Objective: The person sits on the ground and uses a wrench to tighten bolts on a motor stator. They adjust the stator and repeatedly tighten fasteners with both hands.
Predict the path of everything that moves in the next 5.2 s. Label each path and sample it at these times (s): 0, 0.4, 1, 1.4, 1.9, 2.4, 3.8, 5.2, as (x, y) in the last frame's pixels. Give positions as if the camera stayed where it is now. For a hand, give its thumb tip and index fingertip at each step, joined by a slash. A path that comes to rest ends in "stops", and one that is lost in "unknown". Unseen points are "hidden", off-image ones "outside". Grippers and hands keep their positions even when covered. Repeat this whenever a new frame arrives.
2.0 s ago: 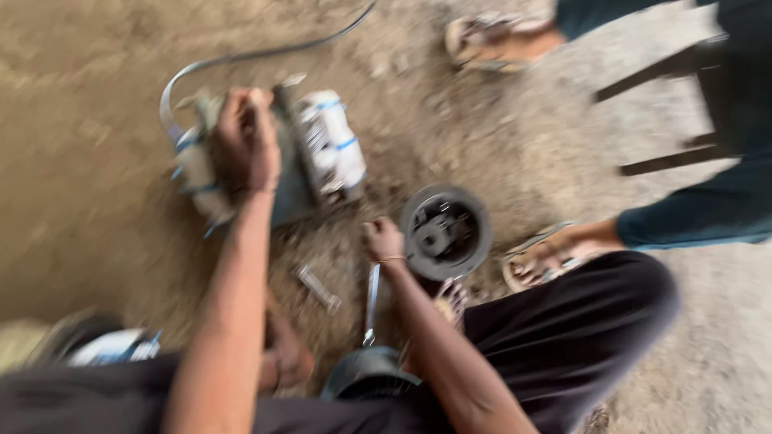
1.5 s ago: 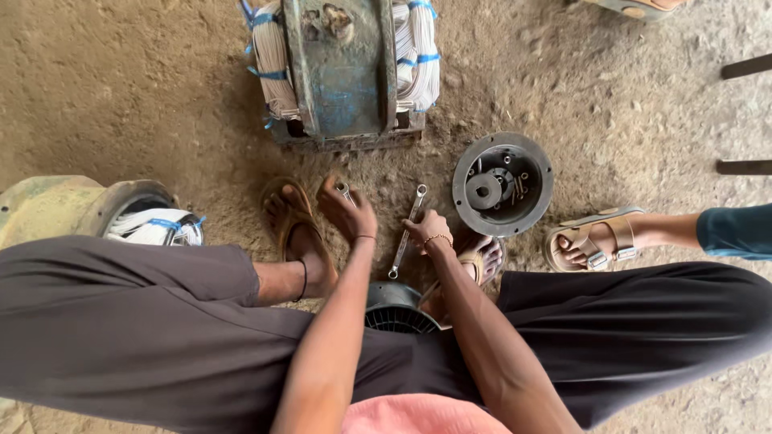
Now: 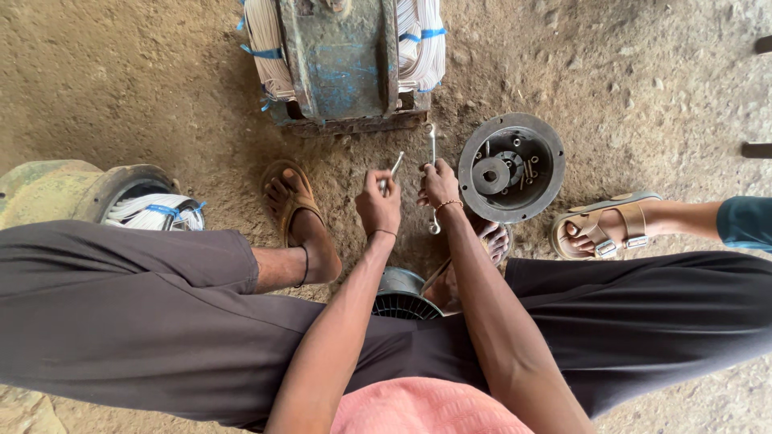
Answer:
short silver wrench: (390, 176) (393, 168) (394, 134) (396, 126) (396, 128) (399, 128) (404, 135) (431, 142)
long double-ended ring spanner: (433, 178) (441, 177) (439, 180) (431, 172) (421, 144) (421, 153) (423, 154) (445, 165)
left hand: (394, 174)/(387, 168) (401, 173)/(394, 167) (401, 144)/(386, 114) (405, 136)/(389, 105) (406, 139)/(392, 107) (406, 137)/(391, 108) (418, 136)/(402, 124) (439, 165)/(441, 149)
right hand: (425, 158)/(418, 163) (432, 156)/(425, 159) (429, 160)/(422, 163) (422, 151)/(418, 150) (413, 130)/(418, 105) (407, 135)/(412, 107) (422, 159)/(424, 147) (433, 128)/(421, 129)

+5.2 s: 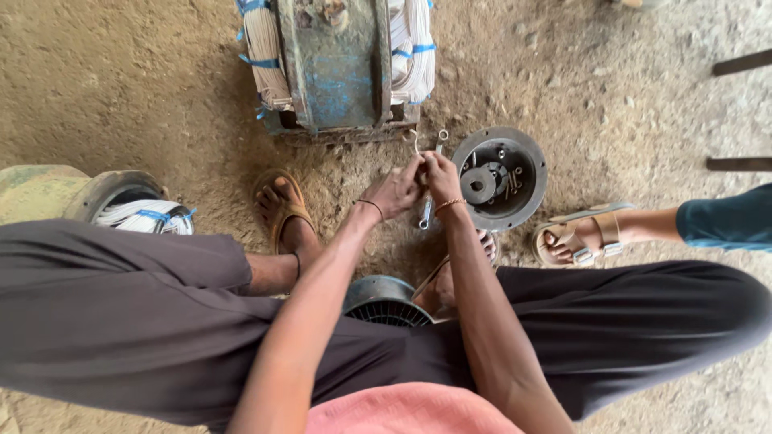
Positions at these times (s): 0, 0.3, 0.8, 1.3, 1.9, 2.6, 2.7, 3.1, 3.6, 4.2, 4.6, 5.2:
short silver wrench: (419, 154) (417, 160) (401, 145) (403, 150) (432, 125) (402, 152) (402, 151) (396, 151) (399, 148) (402, 142) (418, 121) (440, 123)
left hand: (427, 175)/(429, 160) (435, 122)/(446, 123) unknown
right hand: (422, 140)/(410, 141) (409, 150)/(407, 144) (402, 154)/(403, 127) (401, 151)/(400, 121) (421, 114)/(429, 120) (399, 160)/(404, 160) (399, 159)/(404, 158) (392, 153)/(396, 150) (395, 151)/(399, 147) (399, 141)/(399, 143) (405, 118)/(415, 110) (461, 120)/(459, 120)

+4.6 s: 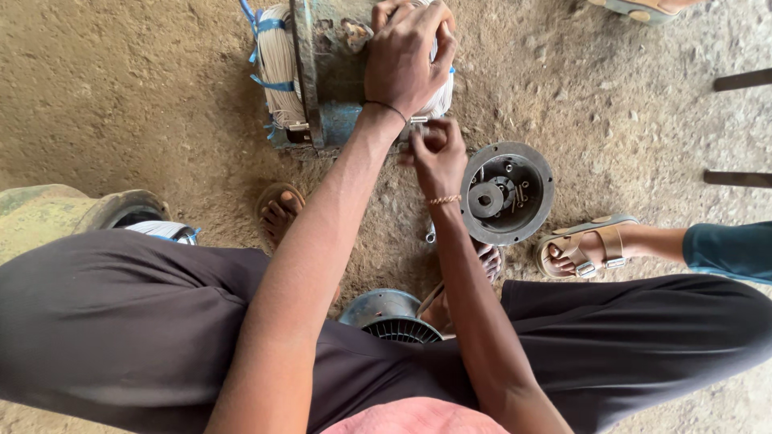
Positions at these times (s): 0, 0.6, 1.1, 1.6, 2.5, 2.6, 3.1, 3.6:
short silver wrench: (428, 136) (450, 138) (446, 162) (415, 163) (411, 159) (408, 159) (431, 127) (434, 151)
right hand: (415, 133)/(425, 125) (472, 136)/(469, 136) (439, 149)/(450, 150) (414, 181)/(412, 169) (408, 171)/(405, 162) (407, 176)/(404, 166) (423, 128)/(423, 118) (431, 148)/(428, 141)

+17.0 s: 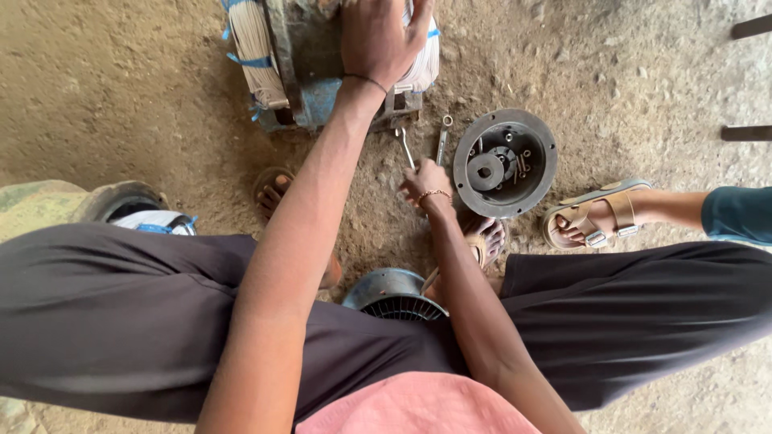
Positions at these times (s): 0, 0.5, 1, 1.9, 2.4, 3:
short silver wrench: (408, 152) (400, 135) (400, 135) (398, 131) (411, 116) (413, 115)
right hand: (403, 164)/(409, 165) (398, 148)/(400, 135) (398, 136)/(397, 118) (394, 132)/(395, 115) (400, 123)/(412, 110) (409, 105)/(413, 93)

